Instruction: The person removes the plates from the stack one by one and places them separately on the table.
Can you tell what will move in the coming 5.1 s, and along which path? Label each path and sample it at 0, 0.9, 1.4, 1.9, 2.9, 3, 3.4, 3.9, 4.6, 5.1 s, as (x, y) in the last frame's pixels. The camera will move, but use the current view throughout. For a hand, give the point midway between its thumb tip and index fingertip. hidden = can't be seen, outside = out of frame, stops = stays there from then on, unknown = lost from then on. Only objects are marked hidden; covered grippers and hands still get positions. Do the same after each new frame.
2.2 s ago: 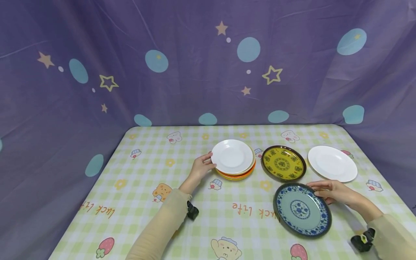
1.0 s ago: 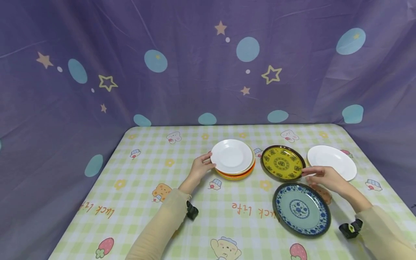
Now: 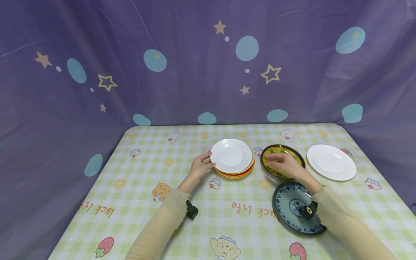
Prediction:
white plate: (231, 155) (231, 155) (230, 155) (230, 155) (235, 157) (235, 157) (237, 158) (239, 157) (247, 157) (255, 158)
right hand: (262, 160) (249, 152) (248, 151) (247, 152) (249, 153) (250, 153) (252, 153) (253, 152) (262, 152) (270, 153)

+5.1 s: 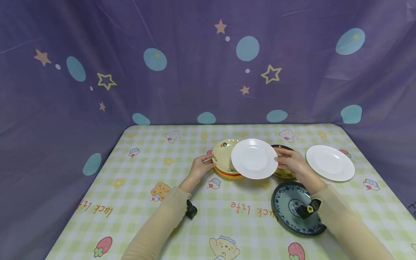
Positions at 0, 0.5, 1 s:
white plate: (254, 158) (263, 161) (274, 166)
right hand: (270, 153) (280, 156) (289, 160)

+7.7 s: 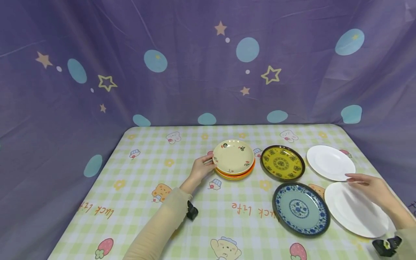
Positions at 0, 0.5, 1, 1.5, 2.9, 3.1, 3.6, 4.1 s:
right hand: (342, 180) (308, 167) (279, 162) (260, 160) (248, 157) stops

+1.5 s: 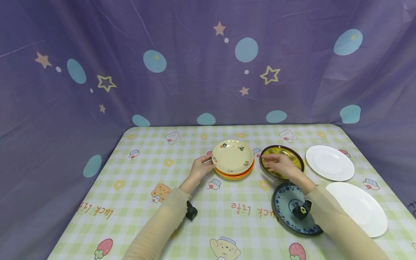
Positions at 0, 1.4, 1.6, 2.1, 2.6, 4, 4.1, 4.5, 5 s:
cream patterned plate: (233, 157) (231, 156) (230, 156) (229, 157) (227, 158) (211, 155) (208, 154) (199, 154) (191, 156)
left hand: (210, 160) (209, 158) (208, 158) (206, 157) (203, 156) (187, 154) (184, 154) (176, 154) (168, 156)
right hand: (259, 160) (247, 157) stops

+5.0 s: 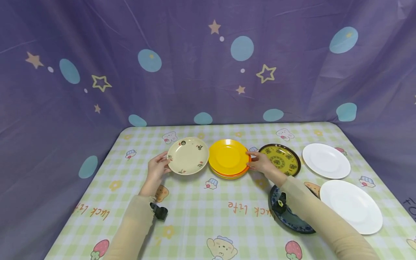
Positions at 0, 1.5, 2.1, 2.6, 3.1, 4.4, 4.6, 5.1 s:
cream patterned plate: (188, 156) (184, 162) (182, 162) (183, 162) (179, 161) stops
left hand: (164, 156) (159, 161) (158, 161) (160, 162) (161, 162) (190, 152) (196, 153) (202, 154)

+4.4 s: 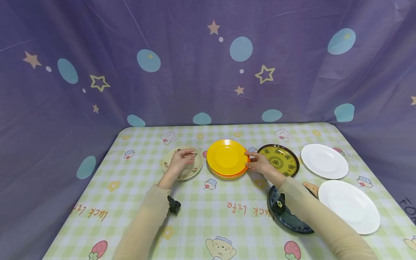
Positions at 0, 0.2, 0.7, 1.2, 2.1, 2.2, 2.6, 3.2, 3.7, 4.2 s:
plain yellow plate: (228, 157) (228, 157) (228, 157) (227, 156) (227, 157) (227, 157) (224, 158) (222, 159) (219, 160) (213, 158)
left hand: (190, 153) (195, 153) (201, 154) (204, 155) (204, 156) (204, 156) (201, 157) (199, 157) (196, 157) (190, 156)

